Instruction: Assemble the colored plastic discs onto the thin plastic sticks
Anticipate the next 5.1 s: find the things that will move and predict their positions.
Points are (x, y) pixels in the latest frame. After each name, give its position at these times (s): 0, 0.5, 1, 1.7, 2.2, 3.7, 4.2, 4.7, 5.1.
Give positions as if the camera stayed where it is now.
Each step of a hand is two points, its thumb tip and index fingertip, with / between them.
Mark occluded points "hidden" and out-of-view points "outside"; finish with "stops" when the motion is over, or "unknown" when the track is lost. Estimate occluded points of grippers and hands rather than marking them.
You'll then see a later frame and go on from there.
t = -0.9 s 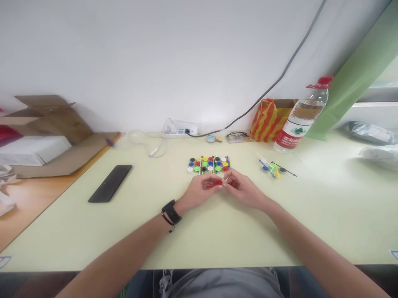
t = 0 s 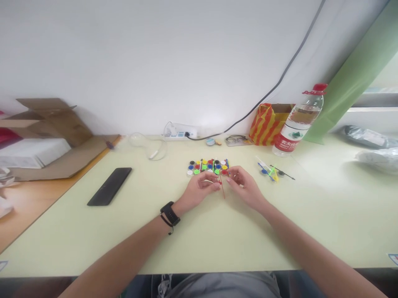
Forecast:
red arrow spinner: (221, 182) (220, 182) (216, 179) (214, 177) (216, 180) (218, 182) stops
left hand: (221, 186)/(219, 181) (219, 184)/(218, 180) (215, 179)/(216, 175) (210, 175)/(214, 172) (215, 180)/(216, 174) (218, 184)/(217, 179) stops
right hand: (228, 178)/(227, 175) (229, 178)/(223, 182) (231, 175)/(238, 192) (229, 178)/(237, 190) (230, 179)/(228, 166) (229, 182)/(225, 185) (223, 186)/(224, 183) (230, 181)/(234, 198) (223, 188)/(223, 182)

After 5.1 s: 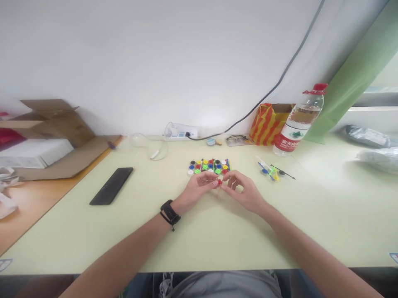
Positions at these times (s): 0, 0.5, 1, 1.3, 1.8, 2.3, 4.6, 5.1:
red arrow spinner: (219, 183) (219, 182) (219, 182) (219, 181) (214, 180) (218, 187) (217, 192) (217, 192)
blue arrow spinner: (265, 172) (265, 172) (265, 172) (265, 172) (264, 171) (254, 195) (215, 200) (215, 200)
yellow arrow spinner: (276, 177) (276, 177) (276, 177) (276, 177) (272, 191) (269, 203) (239, 203) (239, 203)
left hand: (219, 184)/(218, 179) (218, 183)/(217, 179) (218, 183)/(218, 179) (218, 182)/(218, 178) (210, 173)/(216, 178) (222, 190)/(225, 185) unknown
right hand: (224, 187)/(224, 182) (228, 185)/(225, 171) (224, 189)/(223, 182) (231, 180)/(230, 173) (265, 174)/(260, 165) (258, 202)/(249, 194) (241, 147)/(239, 143) (219, 142)/(218, 138)

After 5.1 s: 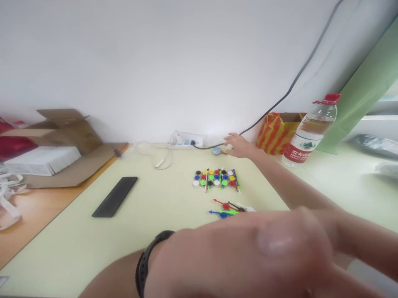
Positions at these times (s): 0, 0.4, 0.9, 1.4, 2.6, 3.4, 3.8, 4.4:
small clear plastic bag: (224, 142) (221, 137) (237, 185) (231, 185) (225, 178) (226, 179) (231, 160) (227, 169)
right hand: (226, 151)/(225, 147) (235, 135)/(231, 134) (244, 169)/(238, 163) (241, 187)/(237, 174) (245, 176)/(247, 176) (247, 172)/(235, 171) (255, 133)/(225, 152) (231, 146)/(218, 164)

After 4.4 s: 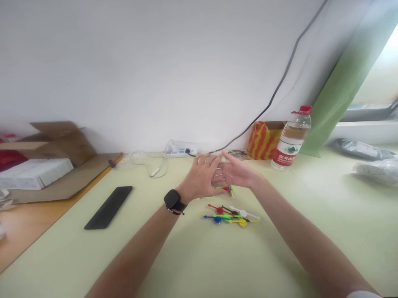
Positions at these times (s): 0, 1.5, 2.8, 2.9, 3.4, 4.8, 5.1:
red arrow spinner: (220, 210) (234, 164) (203, 183) (203, 183) (203, 184) hidden hidden
black arrow spinner: (234, 214) (234, 214) (236, 214) (237, 213) (238, 164) (209, 180) (207, 178)
small clear plastic bag: (219, 175) (211, 178) (208, 182) (208, 181) (210, 182) (213, 180) (210, 178)
left hand: (226, 189)/(224, 157) (204, 183)/(213, 173) (202, 169)/(217, 174) (202, 168)/(217, 174) (202, 169)/(217, 174) (205, 162)/(220, 176) unknown
right hand: (221, 153)/(210, 170) (240, 165)/(238, 168) (229, 208)/(228, 206) (230, 206)/(229, 205) (245, 156)/(244, 154) (231, 162)/(230, 162) (236, 189)/(235, 190)

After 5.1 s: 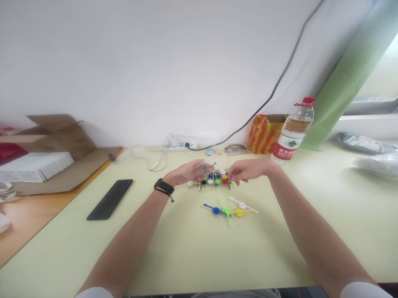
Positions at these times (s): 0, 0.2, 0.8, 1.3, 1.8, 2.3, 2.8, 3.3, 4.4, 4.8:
black arrow spinner: (206, 171) (205, 169) (203, 164) (205, 168) (208, 167) (206, 165) stops
white arrow spinner: (242, 205) (242, 205) (243, 201) (251, 138) (231, 150) (221, 160) hidden hidden hidden hidden
green arrow spinner: (225, 212) (225, 212) (225, 212) (225, 212) (225, 212) (225, 212) (225, 212) (225, 184) (226, 170) (227, 161)
small clear plastic bag: (210, 171) (208, 170) (208, 163) (214, 172) (216, 172) (214, 169) (211, 169) (211, 172) stops
right hand: (235, 182)/(234, 183) (235, 179)/(233, 180) (240, 200)/(237, 197) (255, 131)/(257, 131) (238, 147)/(237, 146) (236, 149)/(238, 147) (224, 205)/(225, 203) (231, 180)/(231, 180) (233, 149)/(234, 152) (241, 144)/(244, 147)

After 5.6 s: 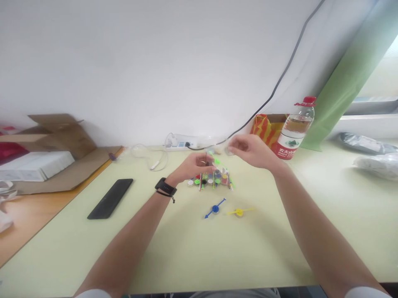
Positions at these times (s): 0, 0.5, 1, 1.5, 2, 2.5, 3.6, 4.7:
green arrow spinner: (218, 161) (222, 171) (224, 172) (222, 172) (219, 189) (204, 185) (210, 197) (207, 196)
blue arrow spinner: (215, 209) (215, 209) (215, 209) (215, 209) (215, 209) (213, 208) (222, 167) (223, 190)
small clear plastic bag: (214, 170) (217, 174) (218, 174) (218, 175) (221, 184) (207, 180) (214, 189) (216, 189)
left hand: (217, 172)/(215, 165) (221, 176)/(218, 172) (221, 178)/(216, 175) (221, 177)/(219, 172) (219, 179)/(219, 172) (215, 189)/(214, 182) (223, 201)/(214, 197) (223, 198)/(219, 189)
right hand: (229, 148)/(232, 151) (218, 161)/(223, 158) (222, 162)/(228, 166) (225, 154)/(229, 160) (252, 139)/(258, 152) (224, 202)/(224, 209) (221, 158)/(227, 165) (250, 209)/(247, 207)

